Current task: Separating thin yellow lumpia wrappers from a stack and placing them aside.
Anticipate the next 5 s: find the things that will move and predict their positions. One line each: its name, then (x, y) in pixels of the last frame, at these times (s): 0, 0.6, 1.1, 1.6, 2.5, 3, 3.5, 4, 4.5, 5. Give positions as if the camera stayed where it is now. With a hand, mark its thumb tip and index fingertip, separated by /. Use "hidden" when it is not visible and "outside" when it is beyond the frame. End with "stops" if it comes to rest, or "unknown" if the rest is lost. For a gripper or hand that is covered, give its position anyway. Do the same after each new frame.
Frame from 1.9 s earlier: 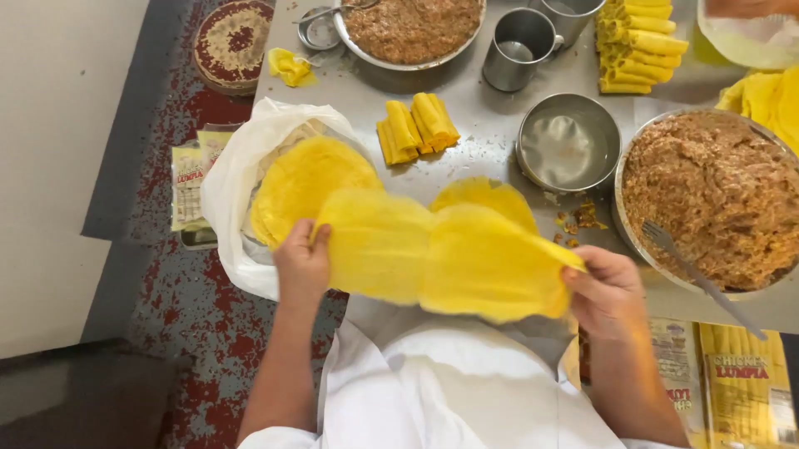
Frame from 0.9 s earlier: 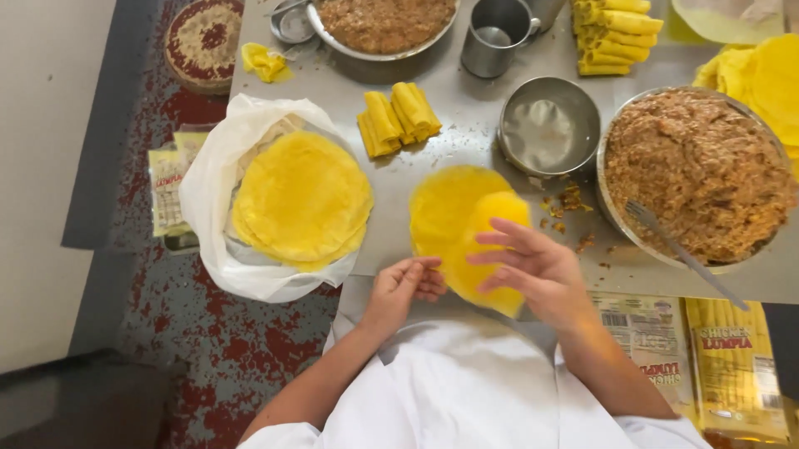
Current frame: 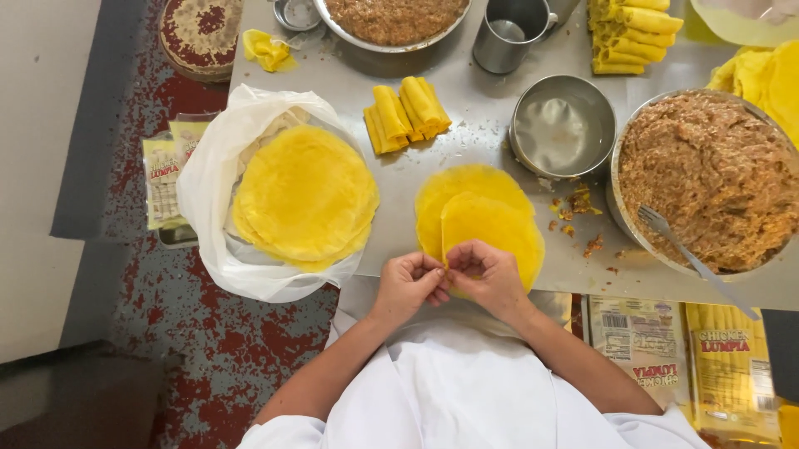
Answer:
thin yellow lumpia wrapper: (491, 237) (486, 243) (477, 251) (463, 257) (602, 276) (462, 214) hidden hidden hidden hidden
thin yellow lumpia wrapper: hidden hidden hidden hidden (313, 239) (463, 301) (424, 239) stops
thin yellow lumpia wrapper: hidden hidden hidden hidden hidden hidden (300, 196) (300, 205) (358, 223) (375, 228)
left hand: (442, 272)/(445, 270) (438, 267)/(435, 260) (427, 260)/(436, 257) (428, 246)/(433, 243) (259, 209)/(275, 221) (465, 264)/(484, 244) (426, 302)/(434, 293) (294, 263)/(297, 243) (337, 270)/(322, 248) (350, 259)/(337, 247)
right hand: (445, 274)/(447, 260) (459, 264)/(455, 252) (466, 240)/(461, 236) (466, 246)/(463, 244) (634, 255)/(634, 231) (501, 253)/(492, 206) (352, 222)/(350, 223) (346, 247)/(334, 236) (360, 267)/(355, 262) (380, 233)/(373, 214)

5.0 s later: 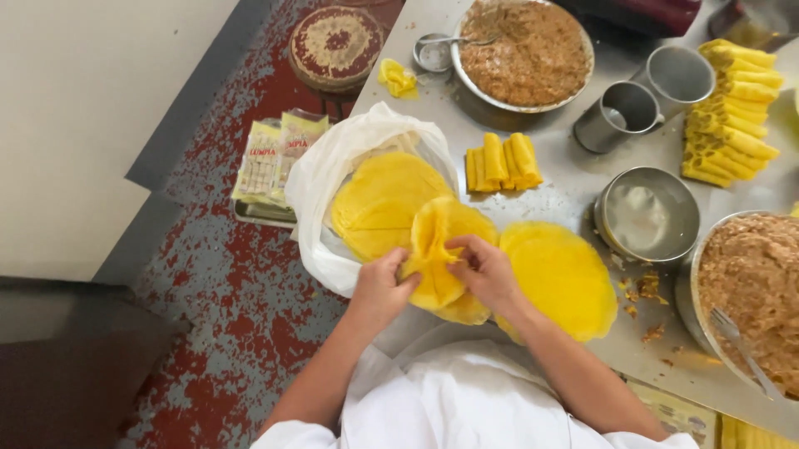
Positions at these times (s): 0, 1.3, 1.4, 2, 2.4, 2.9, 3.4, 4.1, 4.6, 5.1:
thin yellow lumpia wrapper: (452, 256) (662, 237) (549, 240) (477, 267) (478, 284) (601, 316) (583, 297) (564, 276) stops
thin yellow lumpia wrapper: hidden hidden hidden hidden hidden (436, 279) (436, 244) (427, 236) (422, 237) (564, 312)
left hand: (422, 278)/(413, 263) (374, 219)/(351, 195) (415, 246)/(417, 246) (440, 289)/(442, 281) (438, 299)/(447, 282) (400, 244)/(393, 261) (398, 225)/(378, 246) (391, 215)/(397, 225) (382, 212)/(388, 218) (379, 215)/(385, 200)
right hand: (450, 263)/(449, 243) (637, 266)/(645, 245) (529, 275)/(530, 260) (478, 292)/(486, 277) (492, 270)/(489, 262) (679, 335)/(662, 317) (623, 296)/(613, 262) (418, 242)/(418, 225) (444, 237)/(446, 223) (628, 330)/(619, 310)

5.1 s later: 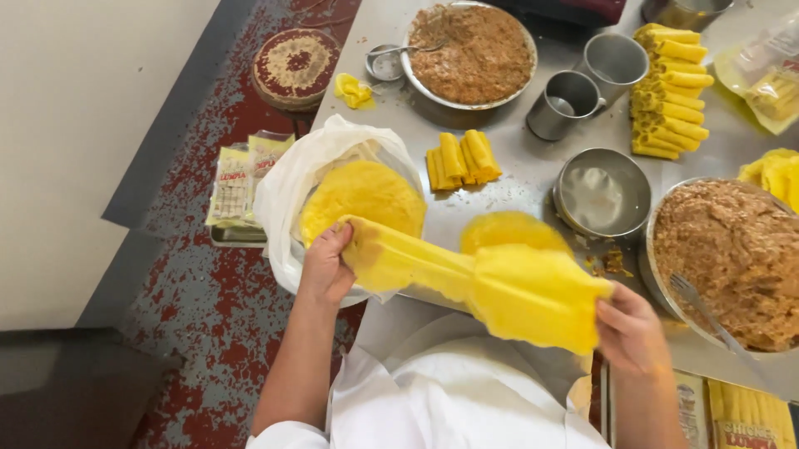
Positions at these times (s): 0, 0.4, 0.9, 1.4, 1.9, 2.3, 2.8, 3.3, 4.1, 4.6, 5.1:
thin yellow lumpia wrapper: (537, 297) (707, 407) (693, 360) (496, 292) (492, 293) (498, 294) (495, 292) (497, 300) (490, 305) (486, 295) (483, 307)
thin yellow lumpia wrapper: (402, 262) (391, 171) (522, 269) (529, 260) stops
left hand: (347, 223)/(352, 208) (376, 138)/(382, 134) (495, 342)/(514, 316) (480, 325)/(468, 305) (445, 299)/(455, 302) (462, 310)/(464, 309) (461, 312)/(460, 302) (460, 315)/(464, 300) (472, 289)/(481, 283) (450, 277)/(457, 273) (479, 287)/(483, 282)
right hand: (597, 306)/(587, 289) (733, 389)/(729, 360) (707, 368)/(713, 339) (473, 310)/(477, 291) (467, 317)/(467, 302) (466, 316)/(465, 303) (481, 307)/(475, 293) (478, 305)/(473, 303) (495, 292)/(491, 289) (521, 272)/(515, 267) (486, 305)/(493, 282)

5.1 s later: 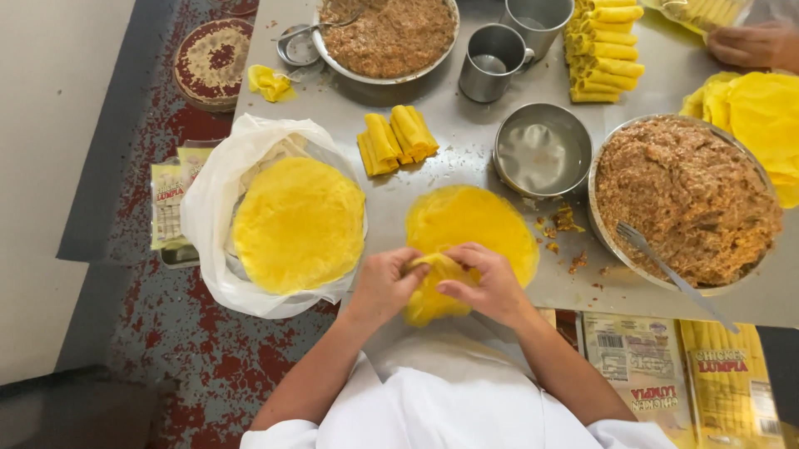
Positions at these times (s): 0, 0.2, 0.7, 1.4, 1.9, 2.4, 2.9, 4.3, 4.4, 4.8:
thin yellow lumpia wrapper: (437, 287) (433, 284) (423, 277) (516, 272) (473, 251) (445, 248) (463, 235) stops
thin yellow lumpia wrapper: hidden hidden hidden (313, 236) (297, 224) (294, 223) (386, 250) (387, 270) (424, 253) (576, 254)
thin yellow lumpia wrapper: hidden hidden hidden hidden hidden hidden hidden hidden (347, 263) (293, 218)
left hand: (426, 268)/(430, 262) (403, 260)/(407, 258) (408, 251)/(414, 247) (311, 220)/(322, 224) (347, 268)/(329, 238) (333, 251)/(333, 259) (337, 293)/(334, 286) (348, 269)/(346, 265) (331, 253)/(330, 250) (254, 226)/(232, 215)
right hand: (435, 287)/(440, 261) (459, 258)/(455, 254) (452, 289)/(443, 276) (519, 264)/(513, 259) (518, 238)/(518, 207) (437, 242)/(424, 236) (392, 257)/(385, 250) (418, 269)/(416, 254) (454, 261)/(451, 243) (597, 244)/(592, 215)

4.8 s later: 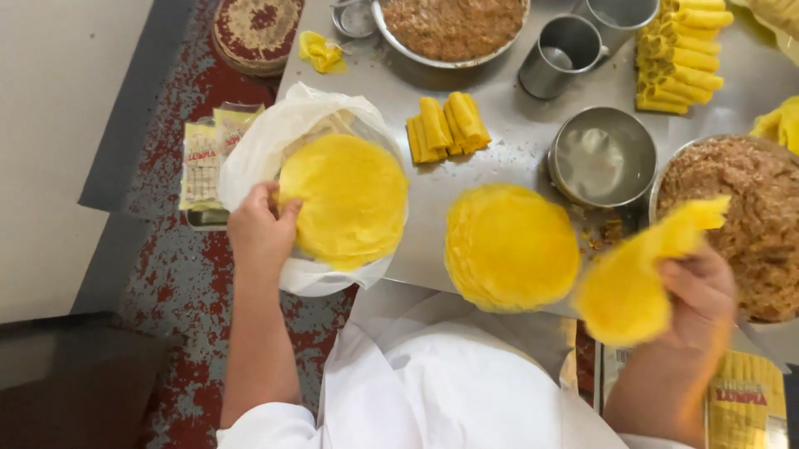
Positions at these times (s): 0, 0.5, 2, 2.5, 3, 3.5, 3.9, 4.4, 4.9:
thin yellow lumpia wrapper: (639, 277) (488, 260) (520, 249) (589, 250) (494, 266) (497, 266) (492, 267) (513, 269) (644, 295)
thin yellow lumpia wrapper: hidden hidden (434, 233) (348, 197) (331, 191) stops
left hand: (300, 202)/(278, 187) (463, 295)/(450, 290) (408, 230)/(401, 234) (383, 230)/(373, 197) (462, 287)/(456, 276) (452, 284)/(450, 279) (465, 276)/(463, 267) (433, 235)/(433, 235) (335, 210)/(325, 221)
right hand: (664, 269)/(666, 239) (456, 287)/(461, 274) (544, 263)/(547, 246) (567, 267)/(569, 249) (467, 279)/(465, 269) (465, 294)/(464, 280) (476, 270)/(474, 257) (556, 272)/(563, 255) (656, 283)/(654, 263)

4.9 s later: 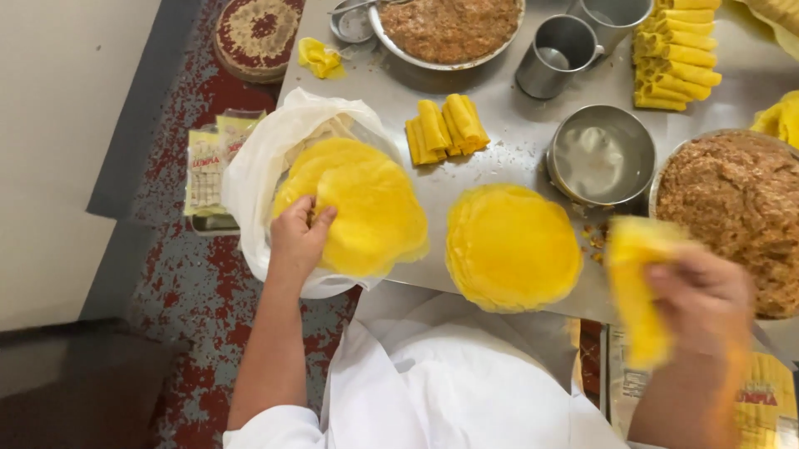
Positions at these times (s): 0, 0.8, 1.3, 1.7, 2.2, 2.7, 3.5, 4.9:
thin yellow lumpia wrapper: (643, 287) (513, 244) (513, 244) (513, 244) (513, 244) hidden hidden hidden
thin yellow lumpia wrapper: (368, 218) (378, 220) (391, 265) (436, 246) (653, 308) (581, 279) (516, 272) (508, 265)
thin yellow lumpia wrapper: hidden hidden hidden (344, 235) (430, 177) (580, 216) stops
left hand: (335, 209)/(325, 220) (382, 269)/(377, 260) (370, 253)/(371, 247) (347, 219)/(345, 231) (419, 185)/(423, 181) (481, 288)/(496, 285) (475, 292)/(473, 276) (451, 287)/(453, 283)
right hand: (656, 275)/(654, 256) (385, 273)/(381, 234) (421, 258)/(400, 251) (466, 254)/(464, 240) (703, 301)/(698, 274) (551, 310)/(547, 284) (480, 282)/(480, 267) (470, 292)/(470, 276)

